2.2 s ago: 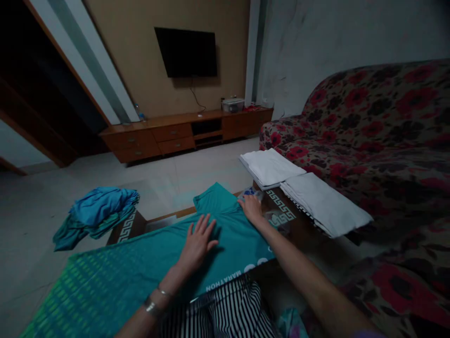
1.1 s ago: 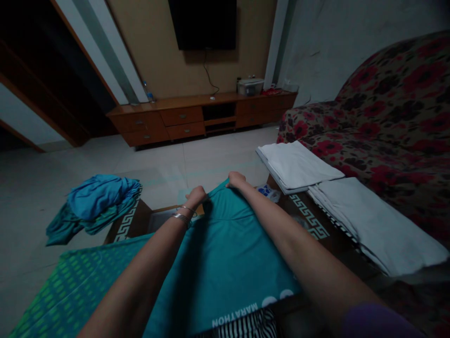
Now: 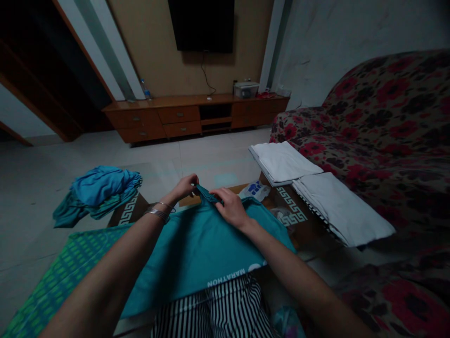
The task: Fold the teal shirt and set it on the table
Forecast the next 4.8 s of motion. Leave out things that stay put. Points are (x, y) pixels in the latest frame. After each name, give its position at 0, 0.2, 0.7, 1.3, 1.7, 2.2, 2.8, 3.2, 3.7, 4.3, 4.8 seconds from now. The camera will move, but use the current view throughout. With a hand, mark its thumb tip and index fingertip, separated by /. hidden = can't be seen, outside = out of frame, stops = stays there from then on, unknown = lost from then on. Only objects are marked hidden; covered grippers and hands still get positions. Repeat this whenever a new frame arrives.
teal marathon shirt: (169, 258) (169, 262) (166, 267) (174, 259) (177, 260) (166, 250) (164, 257) (179, 261) (171, 266) (151, 283) (141, 290)
left hand: (196, 190)/(199, 186) (195, 195)/(198, 191) (181, 223)/(191, 217) (205, 199)/(203, 202) (201, 199)/(201, 199) (221, 209)/(218, 195) (223, 223)/(216, 207) (122, 261)/(112, 247) (12, 334)/outside outside outside
right hand: (218, 203)/(208, 195) (218, 213)/(207, 205) (209, 271)/(206, 256) (265, 211)/(259, 205) (262, 203)/(262, 202) (255, 208)/(254, 199) (244, 223)/(242, 212) (245, 226)/(244, 215) (241, 223)/(240, 214) (67, 252)/(58, 249) (27, 262)/(33, 252)

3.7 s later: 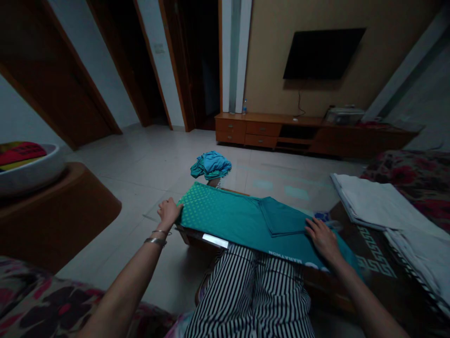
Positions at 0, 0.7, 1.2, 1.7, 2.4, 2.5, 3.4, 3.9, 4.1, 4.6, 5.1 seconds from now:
teal marathon shirt: (246, 222) (231, 224) (231, 221) (232, 210) (292, 219) (291, 221) (294, 227) (290, 231) (291, 232) (291, 232) (289, 229)
left hand: (182, 205)/(174, 202) (172, 217)/(168, 218) (168, 211)/(164, 215) (191, 196)/(183, 199) (353, 246)/(345, 245) (364, 257)/(357, 255) (322, 244)/(330, 244) (266, 200)/(265, 195) (270, 201)/(274, 196) (271, 200)/(270, 198) (265, 192)/(264, 190)
right hand: (306, 226)/(306, 219) (198, 184)/(194, 181) (189, 179)/(190, 177) unknown

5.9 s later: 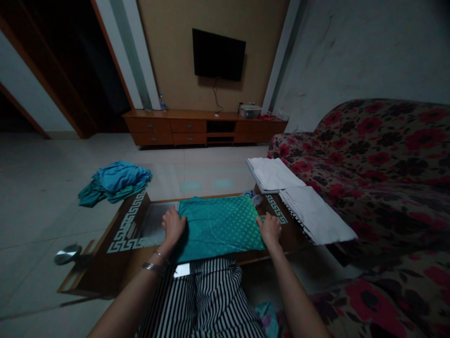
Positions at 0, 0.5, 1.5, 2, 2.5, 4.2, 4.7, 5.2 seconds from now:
teal marathon shirt: (218, 226) (216, 226) (220, 233) (231, 210) (233, 178) (236, 182) stops
light blue shirt: (121, 175) (121, 175) (121, 175) (121, 175) (121, 175) (121, 175) (123, 177) (110, 127)
left hand: (184, 215)/(174, 207) (184, 228)/(176, 218) (194, 208)/(192, 197) (203, 207)/(202, 202) (221, 186)/(220, 184) (197, 202)/(199, 196) (119, 181)/(123, 182) (54, 76)/(61, 76)
right hand: (258, 218)/(265, 213) (253, 221)/(257, 219) (257, 221)/(258, 214) (242, 178)/(241, 178) (229, 153)/(231, 150) (259, 205)/(255, 201) unknown

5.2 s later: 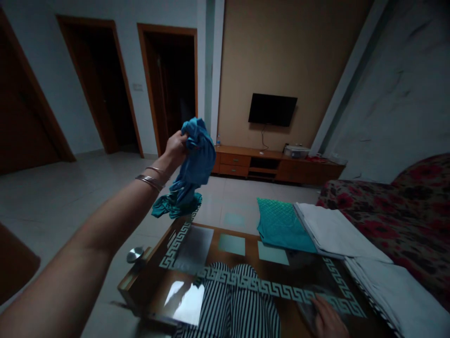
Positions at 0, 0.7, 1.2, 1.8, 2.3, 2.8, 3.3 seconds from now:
light blue shirt: (196, 160) (233, 290) (246, 301) (240, 315) (249, 312) (248, 302) (243, 312)
left hand: (189, 134)/(192, 134) (191, 292)/(190, 276) (170, 304)/(171, 297) (161, 333)/(163, 337) outside outside (191, 314)/(180, 314)
right hand: (320, 315)/(312, 301) outside/(257, 337) outside outside outside outside/(274, 335) outside

